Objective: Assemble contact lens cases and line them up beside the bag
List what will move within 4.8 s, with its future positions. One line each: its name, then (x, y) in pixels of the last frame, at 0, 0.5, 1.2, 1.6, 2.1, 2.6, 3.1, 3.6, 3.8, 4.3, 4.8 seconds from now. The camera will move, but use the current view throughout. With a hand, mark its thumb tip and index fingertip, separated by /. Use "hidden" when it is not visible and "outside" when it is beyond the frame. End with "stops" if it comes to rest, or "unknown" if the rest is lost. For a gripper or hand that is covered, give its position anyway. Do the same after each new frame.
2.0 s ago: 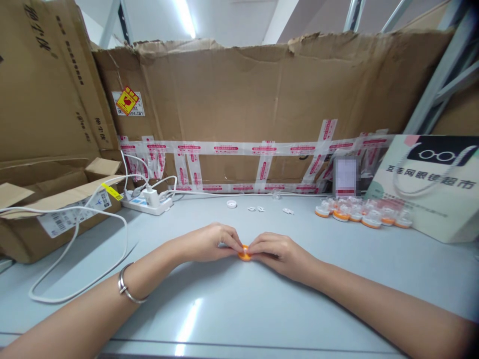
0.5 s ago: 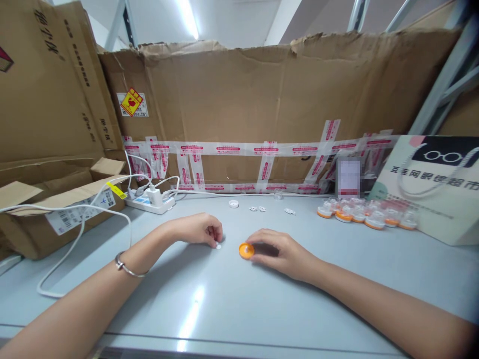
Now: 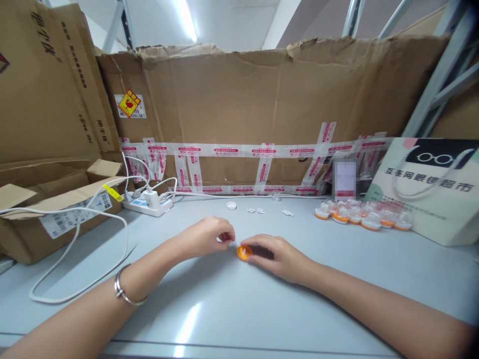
small white gear: (220, 239) (229, 244) (242, 252) (243, 251) hidden hidden hidden hidden hidden hidden hidden
left hand: (225, 245)/(233, 247) (239, 250)/(244, 257) (231, 251)/(235, 247) (217, 251)/(219, 250) (254, 238)/(253, 239) (251, 261)/(249, 248) (251, 262)/(249, 253) (249, 262)/(249, 252) (246, 258)/(249, 253) stops
right hand: (250, 259)/(239, 249) (250, 259)/(240, 247) (249, 258)/(241, 246) (250, 257)/(243, 244) (257, 240)/(248, 236) (255, 251)/(252, 256) (255, 255)/(249, 258) (257, 258)/(251, 260) (255, 258)/(252, 259) (252, 259)/(252, 262) (253, 256)/(249, 258)

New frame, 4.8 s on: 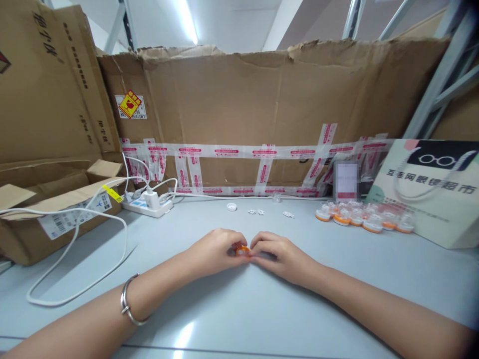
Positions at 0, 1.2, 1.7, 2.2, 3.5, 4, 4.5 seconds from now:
white round case cup: (232, 206) (228, 206) (237, 222) (245, 236) (241, 250) stops
left hand: (249, 258)/(248, 255) (241, 256)/(240, 253) (245, 266)/(241, 251) (244, 262)/(242, 249) (247, 269)/(240, 250) (244, 265)/(239, 250) (246, 263)/(242, 252)
right hand: (254, 259)/(250, 261) (230, 208)/(227, 207) (239, 221)/(243, 223) (247, 232)/(244, 231) (237, 255)/(242, 249) (241, 259)/(239, 250) (242, 258)/(239, 248)

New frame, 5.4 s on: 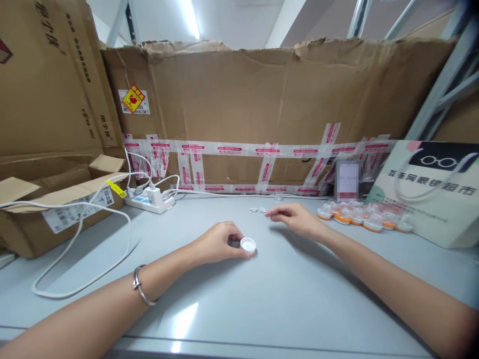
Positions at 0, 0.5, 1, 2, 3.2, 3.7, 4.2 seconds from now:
white perforated lens holder: (268, 215) (251, 236) (253, 219) (244, 213) (251, 219) (250, 226) (249, 227)
small white lens basket lid: (263, 210) (263, 210) (263, 210) (263, 210) (255, 225) hidden hidden
left hand: (252, 256)/(246, 247) (254, 254)/(252, 244) (254, 239)/(252, 221) (243, 212)/(245, 208) (254, 225)/(253, 219) (251, 229)/(258, 224) (252, 230)/(258, 222)
right hand: (272, 219)/(267, 220) (253, 235)/(250, 233) (256, 220)/(259, 219) (269, 209)/(265, 202) (256, 221)/(255, 222) (252, 225)/(245, 225) (252, 223)/(250, 228)

